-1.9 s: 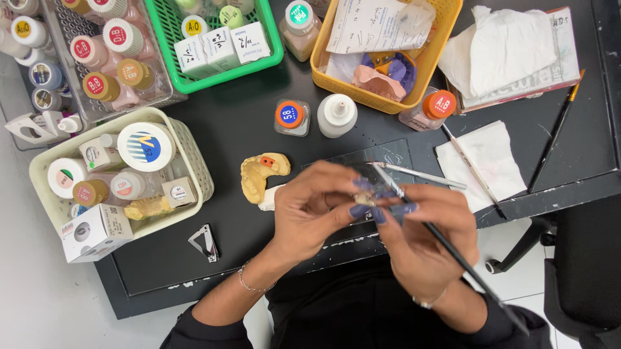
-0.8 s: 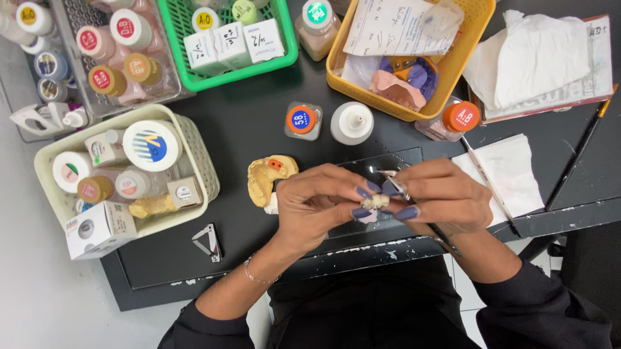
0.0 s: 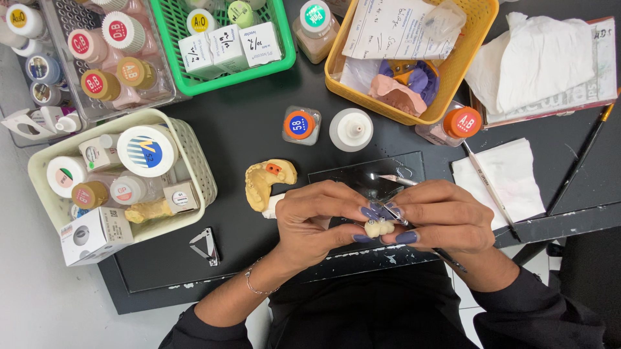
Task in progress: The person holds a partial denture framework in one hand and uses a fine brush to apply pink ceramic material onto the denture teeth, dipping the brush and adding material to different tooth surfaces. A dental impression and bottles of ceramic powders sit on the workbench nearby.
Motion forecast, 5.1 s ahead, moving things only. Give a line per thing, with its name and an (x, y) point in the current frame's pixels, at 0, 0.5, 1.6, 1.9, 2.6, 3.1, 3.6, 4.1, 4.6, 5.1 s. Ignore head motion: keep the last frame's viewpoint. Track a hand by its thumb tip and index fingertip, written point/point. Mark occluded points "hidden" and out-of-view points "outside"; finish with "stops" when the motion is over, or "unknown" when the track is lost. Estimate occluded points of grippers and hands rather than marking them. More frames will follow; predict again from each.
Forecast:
small ivory denture teeth piece: (378, 228) (370, 226) (359, 215) (360, 214) (376, 208) (372, 200) (370, 206) (370, 208) (372, 215) (376, 216)
fine black brush with silver ferrule: (421, 238) (410, 234) (414, 226) (409, 228) (423, 217) (416, 211) (421, 214) (422, 216) (422, 221) (427, 220)
left hand: (365, 236)/(362, 214) (367, 245)/(361, 216) (350, 216)/(357, 195) (348, 201)/(353, 193) (355, 207)/(363, 190) (360, 204)/(372, 196) (354, 207)/(373, 205) (358, 206)/(375, 209) (364, 215)/(377, 214) (365, 220)/(378, 217)
right hand: (385, 236)/(410, 227) (378, 230)/(400, 222) (355, 232)/(392, 219) (359, 224)/(381, 218) (369, 222)/(403, 211) (363, 214)/(392, 202) (375, 211)/(397, 197) (374, 215)/(387, 199) (379, 216)/(389, 202) (381, 217)/(393, 204)

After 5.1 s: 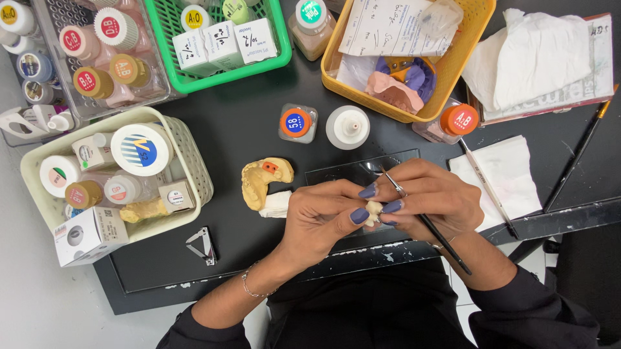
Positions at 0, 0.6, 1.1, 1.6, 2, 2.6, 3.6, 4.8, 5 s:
small ivory denture teeth piece: (373, 212) (364, 204) (364, 208) (366, 205) (366, 204) (362, 197) (365, 194) (369, 201) (370, 203)
fine black brush with silver ferrule: (423, 216) (433, 211) (454, 216) (459, 214) (475, 216) (477, 235) (472, 233) (472, 233) (475, 213)
left hand: (361, 216)/(375, 213) (351, 193)/(372, 212) (351, 197)/(372, 216) (353, 198)/(377, 212) (353, 201)/(374, 203) (349, 196)/(370, 184) (353, 193)/(371, 181) (358, 199)/(374, 186) (359, 202)/(374, 187)
right hand: (378, 214)/(390, 200) (408, 194)/(410, 183) (428, 212)/(412, 182) (437, 209)/(410, 176) (441, 203)/(421, 176) (418, 219)/(411, 220) (409, 217)/(404, 219) (410, 220)/(405, 223) (433, 215)/(421, 216)

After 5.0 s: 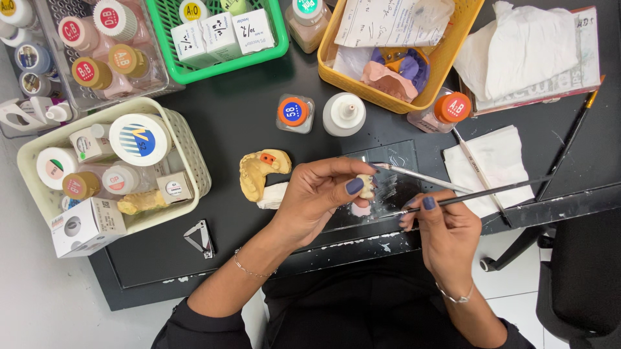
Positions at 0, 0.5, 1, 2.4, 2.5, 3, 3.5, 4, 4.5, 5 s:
small ivory denture teeth piece: (366, 186) (374, 210) (378, 214) (373, 211) stops
fine black brush with silver ferrule: (468, 197) (504, 244) (493, 271) (474, 282) (472, 283) (468, 286) (461, 284) (452, 287) stops
left hand: (355, 186)/(370, 172) (361, 208)/(378, 193) (365, 213)/(378, 195) (361, 214)/(368, 193) stops
right hand: (427, 200)/(416, 202) (453, 245)/(451, 231) (456, 259)/(464, 244) (441, 262)/(456, 245) (437, 261)/(455, 246) (439, 260)/(459, 251) (419, 257)/(442, 245) (417, 264)/(443, 251) stops

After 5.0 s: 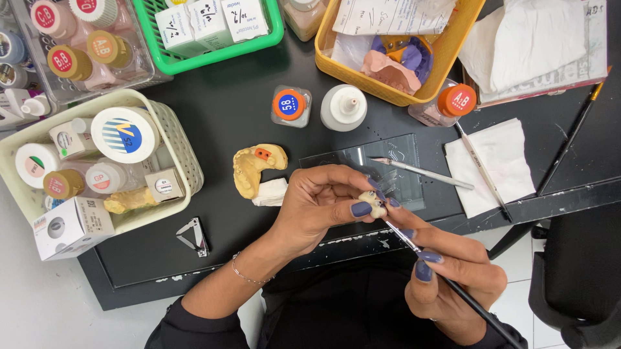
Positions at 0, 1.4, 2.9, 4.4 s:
small ivory denture teeth piece: (373, 205) (374, 206) (376, 208) (371, 218)
fine black brush with silver ferrule: (454, 287) (455, 291) (464, 290) (491, 311)
right hand: (419, 262)/(444, 249) (423, 264)/(450, 255) (436, 263)/(457, 254) (458, 278)/(491, 280)

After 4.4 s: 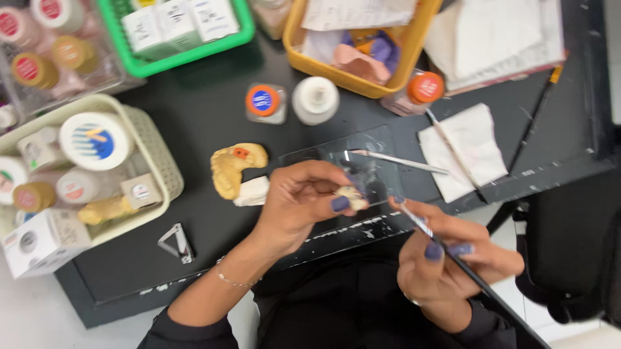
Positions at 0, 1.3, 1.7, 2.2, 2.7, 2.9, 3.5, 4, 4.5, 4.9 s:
small ivory denture teeth piece: (352, 199) (351, 177) (356, 177) (351, 188) (357, 191) (356, 187) (350, 189) (359, 208) stops
fine black brush with silver ferrule: (471, 273) (471, 258) (443, 239) (434, 248) (420, 253) (423, 252) (448, 251) (515, 235) (500, 214) (494, 211)
left hand: (341, 202)/(346, 181) (347, 180)/(349, 165) (350, 182)/(355, 164) (345, 191)/(351, 171) (358, 193)/(366, 172) (356, 190)/(363, 170) (345, 195)/(350, 179) (355, 211)/(361, 197) (351, 204)/(357, 190) (350, 207)/(356, 193)
right hand: (439, 246)/(469, 245) (457, 241)/(454, 226) (427, 224)/(423, 218) (417, 236)/(414, 227) (409, 227)/(418, 222) (420, 233)/(424, 217) (424, 217)/(429, 215) (500, 210)/(499, 208) (489, 188)/(493, 184) (477, 194)/(484, 183)

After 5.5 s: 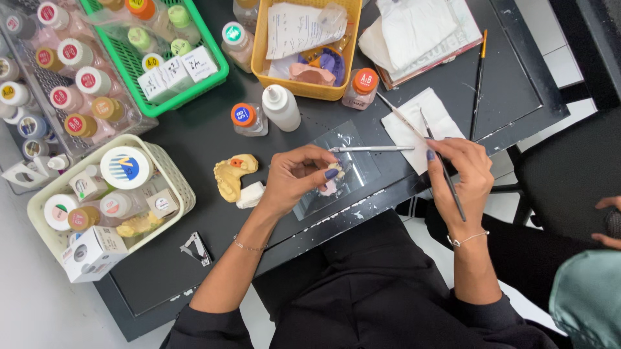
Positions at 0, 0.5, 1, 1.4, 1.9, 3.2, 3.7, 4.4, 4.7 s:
small ivory denture teeth piece: (336, 171) (319, 151) (323, 151) (325, 151) (325, 150) (320, 150) (323, 154) stops
fine black brush with silver ferrule: (442, 167) (406, 181) (404, 156) (400, 157) (401, 157) (417, 156) (405, 168) stops
left hand: (331, 174)/(334, 161) (315, 154)/(318, 143) (318, 152)/(321, 141) (320, 153)/(323, 142) (320, 154)/(323, 143) (316, 154)/(319, 141) (320, 155)/(323, 144) stops
right hand: (431, 157)/(434, 144) (377, 168)/(370, 166) (367, 158)/(361, 164) (365, 158)/(359, 167) (366, 158)/(360, 166) (370, 166)/(374, 162) (361, 168)/(357, 171) stops

